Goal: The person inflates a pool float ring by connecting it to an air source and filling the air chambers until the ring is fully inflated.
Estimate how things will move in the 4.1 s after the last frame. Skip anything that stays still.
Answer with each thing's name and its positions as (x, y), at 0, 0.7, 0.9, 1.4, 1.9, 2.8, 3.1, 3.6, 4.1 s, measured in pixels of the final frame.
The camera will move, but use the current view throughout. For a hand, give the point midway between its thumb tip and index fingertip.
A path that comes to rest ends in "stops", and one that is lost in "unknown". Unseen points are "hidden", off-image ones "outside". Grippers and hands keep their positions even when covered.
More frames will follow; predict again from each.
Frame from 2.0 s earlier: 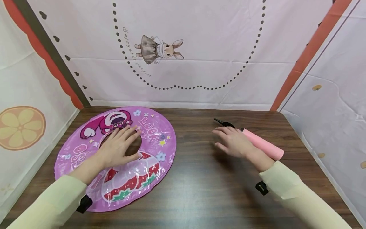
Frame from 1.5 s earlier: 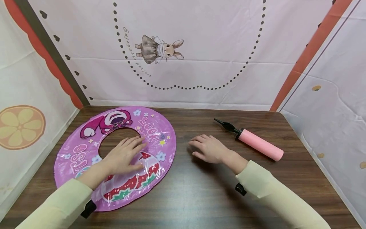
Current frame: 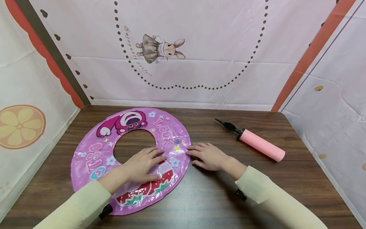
purple inflatable swim ring: (132, 157) (139, 157) (141, 157) (139, 154) stops
left hand: (161, 169) (169, 170) (168, 172) (160, 174) (161, 169) (174, 153) (176, 153) stops
right hand: (187, 158) (195, 160) (196, 163) (192, 170) (187, 162) (178, 152) stops

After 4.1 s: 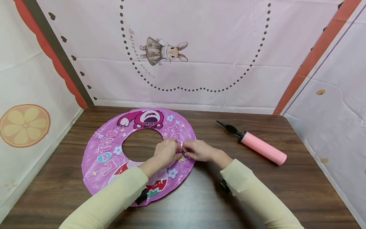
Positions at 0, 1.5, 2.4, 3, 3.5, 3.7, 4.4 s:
right hand: (183, 154) (187, 154) (187, 154) (194, 149) (227, 134) (237, 134) (255, 145)

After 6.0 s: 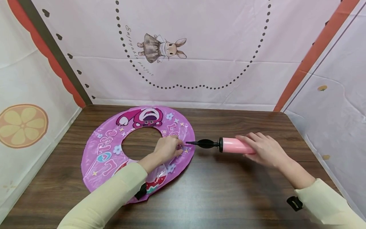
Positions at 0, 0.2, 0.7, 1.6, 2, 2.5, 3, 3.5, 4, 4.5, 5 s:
pink hand pump with black nozzle: (232, 146) (230, 148) (228, 146) (226, 146) (225, 146) (224, 143) (223, 145) (222, 145) stops
right hand: (240, 147) (237, 149) (235, 146) (233, 145) (233, 145) (231, 141) (231, 144) (229, 143) (230, 144) (229, 142) (227, 141)

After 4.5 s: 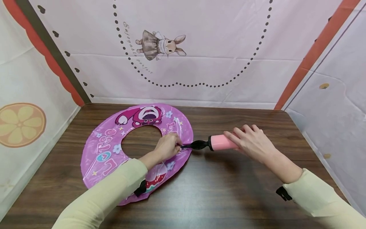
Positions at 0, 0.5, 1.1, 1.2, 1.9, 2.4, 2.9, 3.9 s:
pink hand pump with black nozzle: (222, 142) (221, 141) (222, 143) (222, 142) (222, 141) (221, 140) (221, 140) (239, 137)
left hand: (178, 148) (178, 148) (178, 148) (178, 148) (179, 148) (178, 149) (192, 145) (200, 146)
right hand: (229, 141) (227, 140) (229, 141) (228, 141) (229, 140) (228, 139) (230, 139) (257, 132)

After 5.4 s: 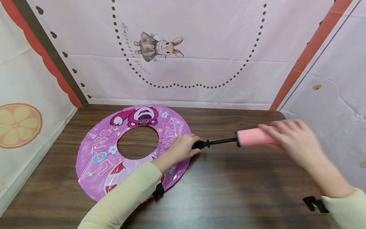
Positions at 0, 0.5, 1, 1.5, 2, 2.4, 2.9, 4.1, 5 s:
pink hand pump with black nozzle: (244, 137) (222, 144) (252, 134) (220, 141) (255, 133) (222, 140) (233, 141) (228, 143) (221, 144)
right hand: (261, 132) (233, 141) (268, 131) (231, 139) (275, 128) (235, 135) (250, 137) (242, 139) (233, 141)

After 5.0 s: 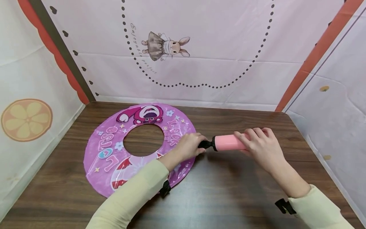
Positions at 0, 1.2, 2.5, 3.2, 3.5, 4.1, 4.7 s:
pink hand pump with black nozzle: (226, 142) (228, 143) (234, 141) (231, 141) (227, 142) (251, 139) (229, 141)
right hand: (238, 140) (241, 143) (246, 140) (243, 140) (239, 142) (268, 138) (239, 141)

